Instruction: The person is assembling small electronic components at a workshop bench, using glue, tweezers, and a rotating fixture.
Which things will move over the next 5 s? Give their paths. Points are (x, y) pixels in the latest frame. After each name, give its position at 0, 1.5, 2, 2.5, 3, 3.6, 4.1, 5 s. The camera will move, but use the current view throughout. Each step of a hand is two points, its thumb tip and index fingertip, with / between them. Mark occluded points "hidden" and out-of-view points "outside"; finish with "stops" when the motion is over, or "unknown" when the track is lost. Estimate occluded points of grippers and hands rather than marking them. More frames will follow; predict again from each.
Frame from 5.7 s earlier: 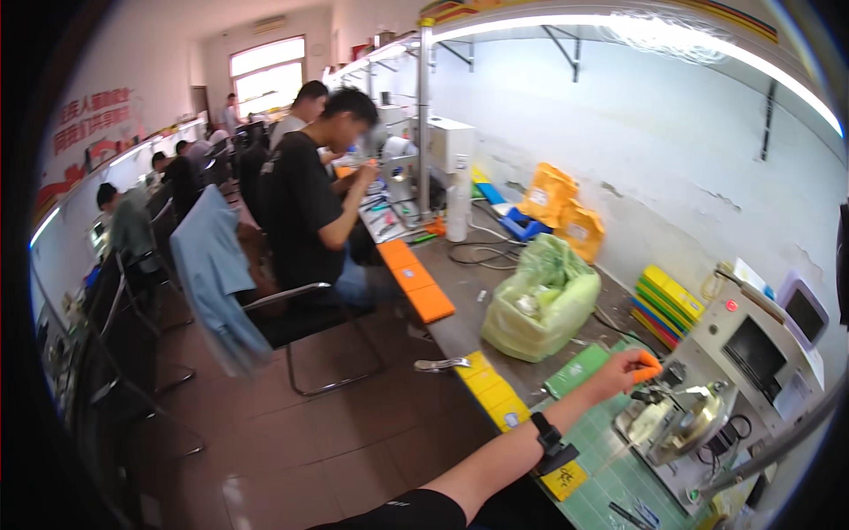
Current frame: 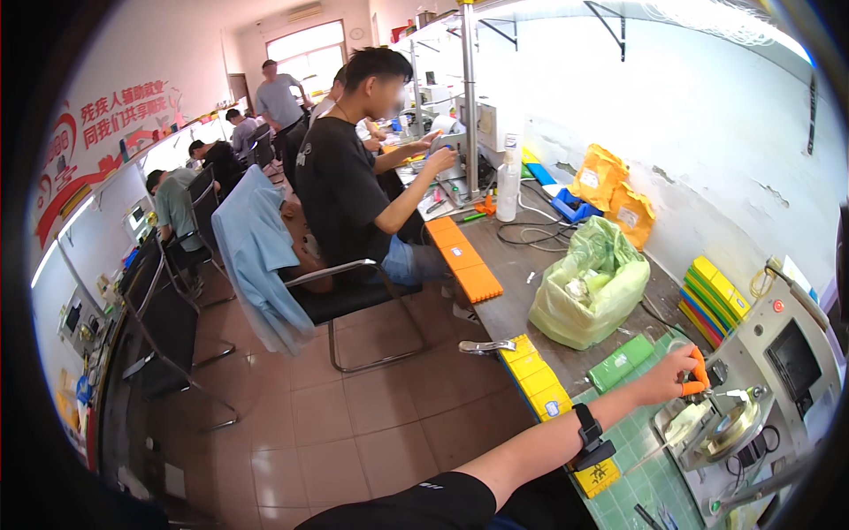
left hand: (700, 391)/(701, 386) (687, 377)/(689, 372) (687, 382)/(690, 378) (698, 379)/(697, 373) (702, 386)/(699, 380) (707, 386)/(702, 382) (703, 385)/(697, 381) (663, 329)/(660, 326)

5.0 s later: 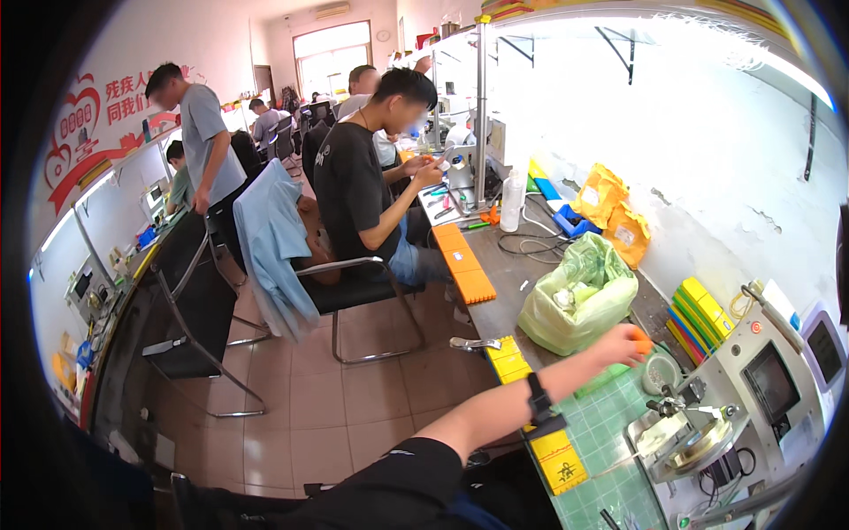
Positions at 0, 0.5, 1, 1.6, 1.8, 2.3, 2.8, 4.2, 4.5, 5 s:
blue thread snips: (640, 526) (640, 526) (640, 526) (640, 526) (640, 526) (640, 526) outside (673, 427) (672, 427) (653, 451)
left hand: (644, 345)/(642, 342) (583, 518)/(608, 509) outside outside (598, 520)/(619, 506) (662, 373)/(679, 366) (675, 403)/(685, 396) (679, 384)/(684, 385) (679, 388)/(683, 390) (685, 353)/(689, 354)
right hand: outside (586, 526)/(580, 518) outside outside/(581, 526) outside/(586, 508) outside/(666, 513) outside (685, 440)/(670, 420) (684, 438)/(671, 418) (662, 455)/(633, 457)

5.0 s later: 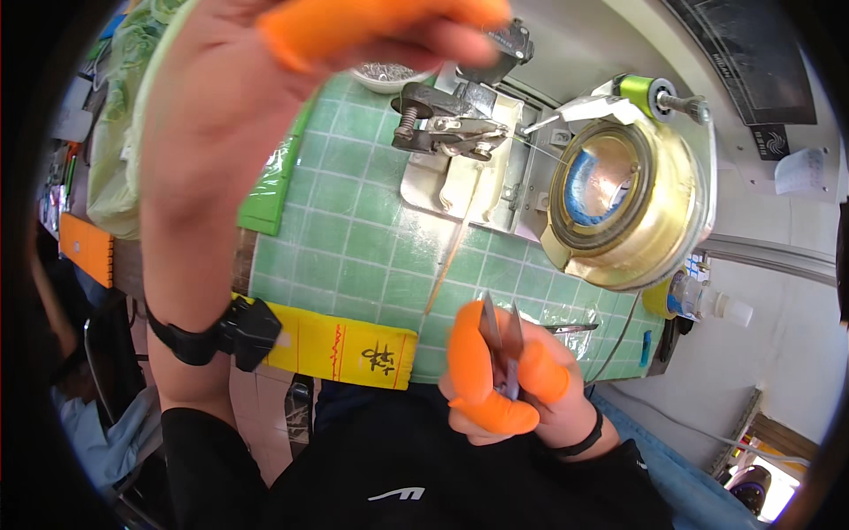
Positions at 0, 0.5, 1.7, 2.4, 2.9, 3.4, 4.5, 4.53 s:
blue thread snips: (505, 355) (545, 374) (572, 310) stops
left hand: outside (308, 199)/(283, 161) (481, 479)/(476, 447) (59, 286)/(49, 283) (107, 300)/(109, 304) (125, 299)/(117, 298) (469, 132)/(489, 84) (466, 134)/(489, 85)
right hand: (538, 333)/(462, 384) (548, 367)/(518, 363) (483, 463)/(496, 437) (467, 331)/(449, 324) (476, 312)/(451, 306) (477, 268)/(462, 218) (545, 128)/(534, 115) (545, 128)/(534, 115)

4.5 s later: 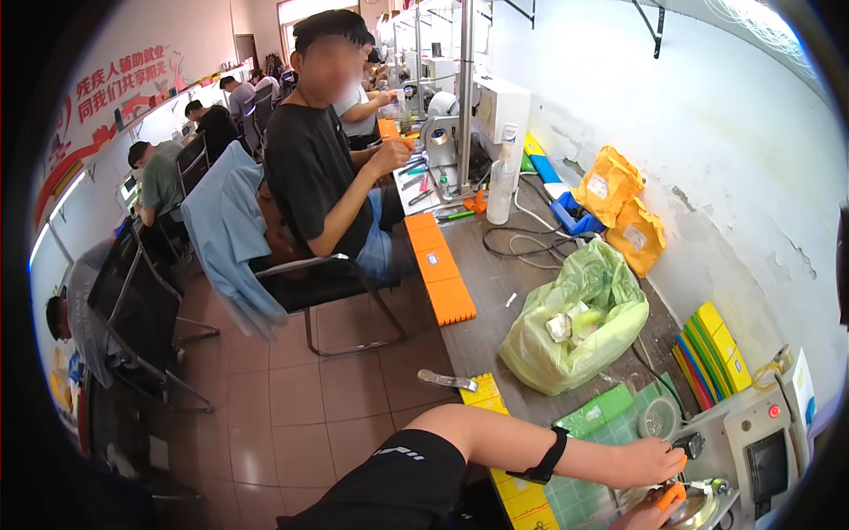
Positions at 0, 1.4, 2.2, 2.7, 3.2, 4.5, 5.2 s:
left hand: (643, 475)/(669, 461) (643, 473)/(656, 471) (650, 475)/(657, 472) (661, 505)/(672, 500) (655, 502)/(667, 497) (670, 500)/(676, 492) (670, 496)/(677, 489)
right hand: (673, 489)/(672, 482) (653, 484)/(659, 475) (646, 502)/(638, 493) unknown

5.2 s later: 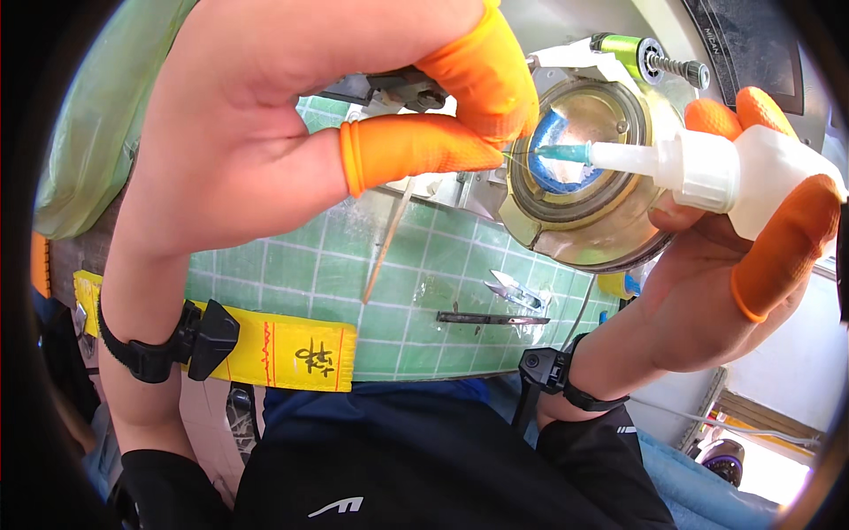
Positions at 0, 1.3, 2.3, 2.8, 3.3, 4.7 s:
small white glue bottle with needle tip: (740, 175) (736, 171) (738, 177) (716, 159) hidden (674, 411)
left hand: (505, 148)/(520, 112) (445, 165)/(477, 114) (464, 168)/(481, 129) (449, 161)/(467, 110) (497, 184)/(490, 155) (260, 10)/outside
right hand: (816, 242)/(762, 100) (822, 225)/(770, 125) (807, 212)/(774, 138) (789, 183)/(752, 120) (700, 255)/(673, 216) (636, 454)/(653, 437)

